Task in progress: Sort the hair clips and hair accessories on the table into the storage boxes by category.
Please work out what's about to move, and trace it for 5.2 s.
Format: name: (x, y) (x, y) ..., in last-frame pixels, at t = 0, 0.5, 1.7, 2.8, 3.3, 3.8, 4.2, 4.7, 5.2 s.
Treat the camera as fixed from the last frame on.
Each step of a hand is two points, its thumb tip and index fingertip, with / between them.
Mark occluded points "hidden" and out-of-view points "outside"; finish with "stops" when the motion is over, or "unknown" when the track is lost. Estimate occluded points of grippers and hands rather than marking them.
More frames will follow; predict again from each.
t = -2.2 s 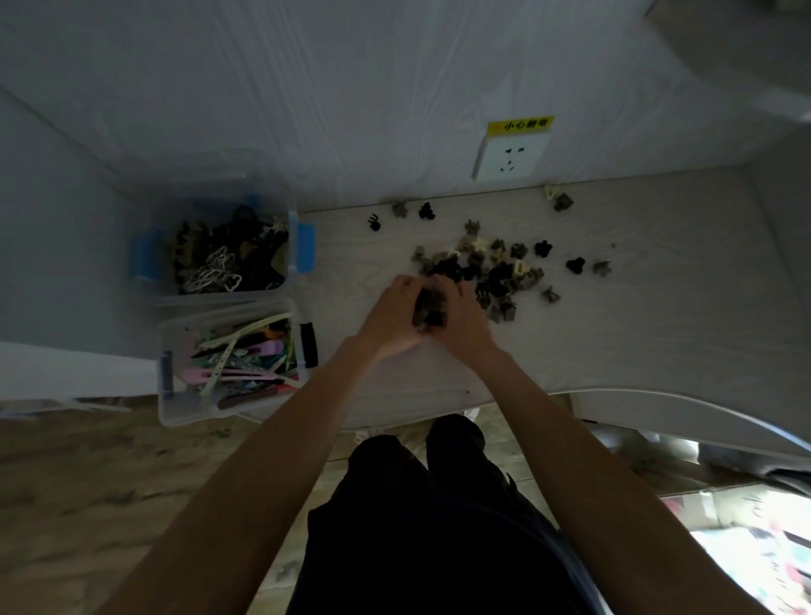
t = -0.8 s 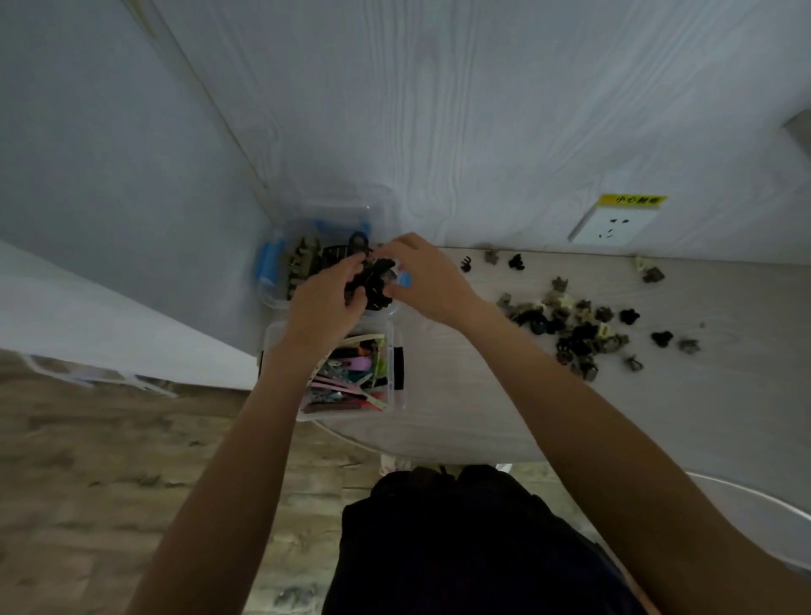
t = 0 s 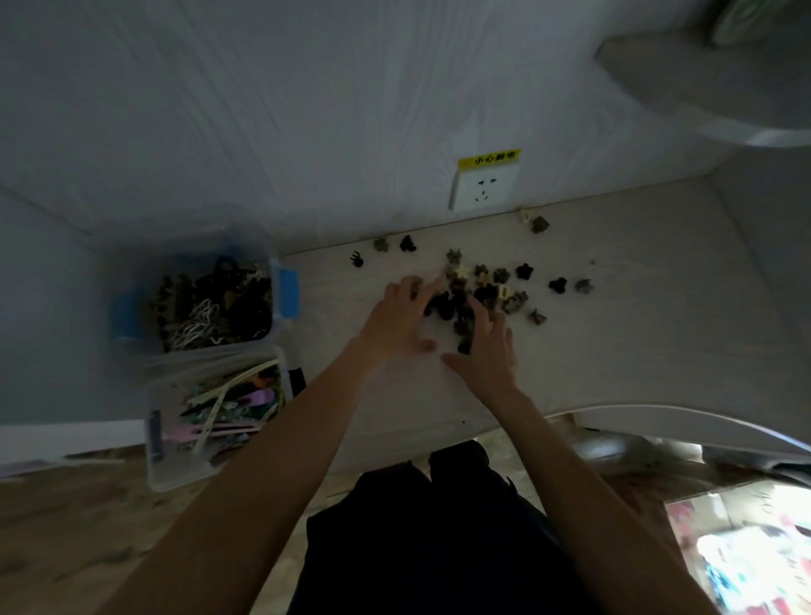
handful of small black and brown claw clips: (456, 308) (440, 326) (212, 287) hidden hidden hidden hidden hidden hidden
handful of small flower claw clips: (497, 293) (497, 293) (497, 293) (497, 293) (455, 307) (454, 315) (438, 301) (223, 285) hidden
left hand: (436, 344)/(437, 277) (439, 335)/(434, 305) (215, 294)/(191, 264) (423, 312)/(393, 250) (454, 317)/(448, 287) (447, 315)/(449, 294) (427, 311)/(429, 281) (223, 288)/(212, 261) (245, 285)/(242, 262)
right hand: (445, 351)/(473, 297) (440, 339)/(447, 313) (228, 287)/(215, 266) (502, 330)/(524, 289) (455, 326)/(473, 290) (456, 323)/(459, 297) (434, 311)/(440, 285) (244, 296)/(241, 263) (304, 286)/(294, 264)

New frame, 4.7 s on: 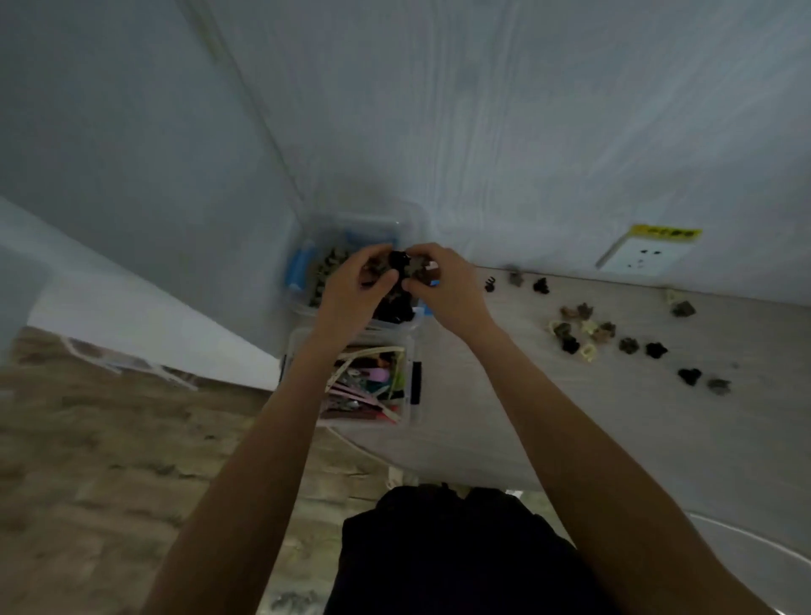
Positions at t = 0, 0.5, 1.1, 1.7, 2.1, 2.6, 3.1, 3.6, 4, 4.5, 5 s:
handful of brown and cream claw clips: (585, 332) (585, 332) (578, 331) (570, 342) (538, 326) (385, 275) hidden hidden hidden hidden hidden
few small black and olive claw clips: (516, 280) (516, 280) (516, 280) (516, 280) (516, 280) (516, 280) (516, 280) (516, 280) (545, 288) (534, 302) (531, 338)
left hand: (392, 271)/(389, 246) (415, 274)/(417, 254) (573, 348)/(551, 287) (571, 368)/(570, 327) (541, 342)/(535, 309) (379, 291)/(376, 256) (414, 277)/(423, 258) (488, 301)/(478, 266) (531, 310)/(536, 276) (540, 338)/(520, 275) (524, 355)/(524, 321)
right hand: (405, 283)/(410, 255) (459, 292)/(456, 270) (599, 369)/(641, 332) (570, 363)/(591, 328) (540, 340)/(551, 312) (390, 288)/(393, 259) (457, 275)/(449, 259) (565, 324)/(582, 289) (546, 318)/(553, 281) (530, 331)/(531, 280) (529, 347)/(528, 322)

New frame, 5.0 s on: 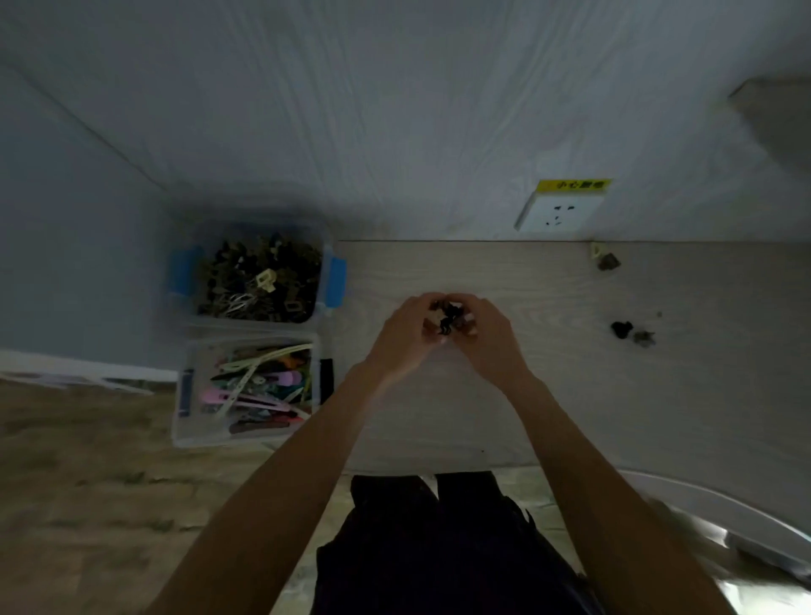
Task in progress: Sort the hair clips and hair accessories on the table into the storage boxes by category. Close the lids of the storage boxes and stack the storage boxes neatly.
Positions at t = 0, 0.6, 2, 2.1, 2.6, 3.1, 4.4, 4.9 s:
clear lid with blue handle: (256, 216) (256, 216) (256, 216) (256, 216) (256, 216) (256, 216) (247, 212) (268, 195)
few small black and olive claw clips: (450, 317) (220, 267) hidden hidden hidden hidden hidden hidden
brown and cream claw clip pair: (606, 259) (606, 259) (606, 259) (606, 259) (609, 265) (541, 338) hidden hidden
black and gray claw clip pair: (632, 334) (632, 334) (632, 334) (632, 334) (627, 325) (581, 341) hidden hidden
left hand: (446, 335)/(444, 298) (220, 291)/(211, 256) (364, 303)/(369, 268) (445, 320)/(452, 280) (596, 282)/(627, 242) (546, 339)/(553, 331) (211, 274)/(192, 245) (198, 268)/(204, 240)
right hand: (452, 326)/(449, 298) (264, 265)/(239, 231) (453, 316)/(464, 284) (547, 347)/(569, 315) (626, 329)/(629, 312) (580, 341)/(580, 331) (287, 204)/(268, 180) (329, 182)/(321, 169)

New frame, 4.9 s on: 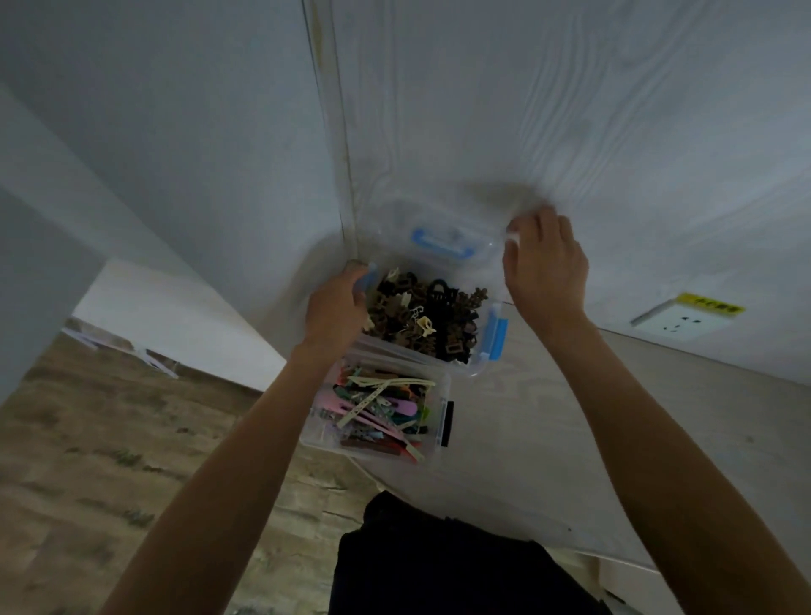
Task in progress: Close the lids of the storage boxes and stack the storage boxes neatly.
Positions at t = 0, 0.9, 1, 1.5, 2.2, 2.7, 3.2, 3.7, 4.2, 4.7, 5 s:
clear storage box with blue latches: (427, 317) (430, 320) (429, 323) (462, 319) stops
clear lid with blue handle: (441, 241) (432, 305) (432, 306) (466, 304) stops
clear storage box with black latches: (376, 411) (376, 411) (376, 411) (376, 411) (376, 411) (381, 413) (337, 437) (383, 425) (430, 446) (431, 439) (431, 435)
clear lid with bear sticker: hidden hidden hidden hidden hidden hidden (423, 442) (499, 477) (459, 435) (434, 428) (432, 423)
left hand: (361, 285)/(370, 262) (376, 288)/(370, 260) (378, 299)/(371, 265) (411, 300)/(387, 276) (361, 335)/(358, 316) (316, 402)/(310, 379) (263, 437)/(262, 405) (316, 417)/(314, 389) (380, 426)/(388, 412) (389, 428)/(371, 403) (393, 433)/(360, 409)
right hand: (518, 249)/(517, 237) (489, 332)/(500, 311) (486, 333)/(515, 308) (510, 335)/(528, 321) (527, 370)/(533, 360) (463, 415)/(453, 407) (429, 485)/(441, 401) (502, 521)/(539, 433) (470, 519)/(494, 416) (467, 443)/(481, 395) (485, 445)/(486, 443)

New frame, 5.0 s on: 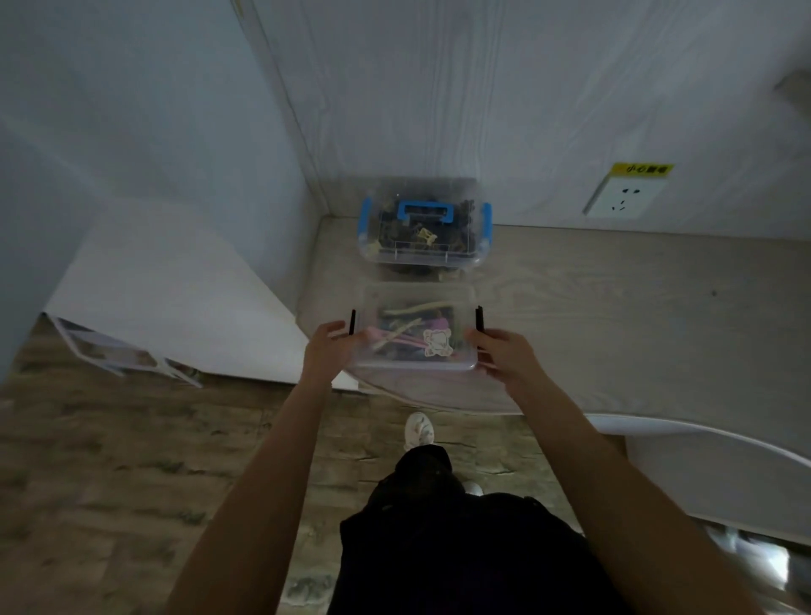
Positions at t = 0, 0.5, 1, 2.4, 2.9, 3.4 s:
clear storage box with blue latches: (424, 238) (424, 238) (424, 238) (582, 290) outside outside
clear lid with blue handle: (426, 219) (426, 219) (426, 219) (584, 281) outside outside
clear storage box with black latches: (416, 332) (415, 334) (430, 281) (612, 245) outside outside
clear lid with bear sticker: (416, 325) (415, 324) (429, 261) (627, 220) outside outside
left hand: (379, 331)/(352, 330) (365, 329)/(355, 314) (363, 273)/(356, 251) (557, 244)/(539, 221) outside/(776, 263) outside
right hand: (465, 332)/(469, 337) (467, 336)/(476, 331) (493, 280)/(499, 257) (696, 278)/(683, 275) outside outside

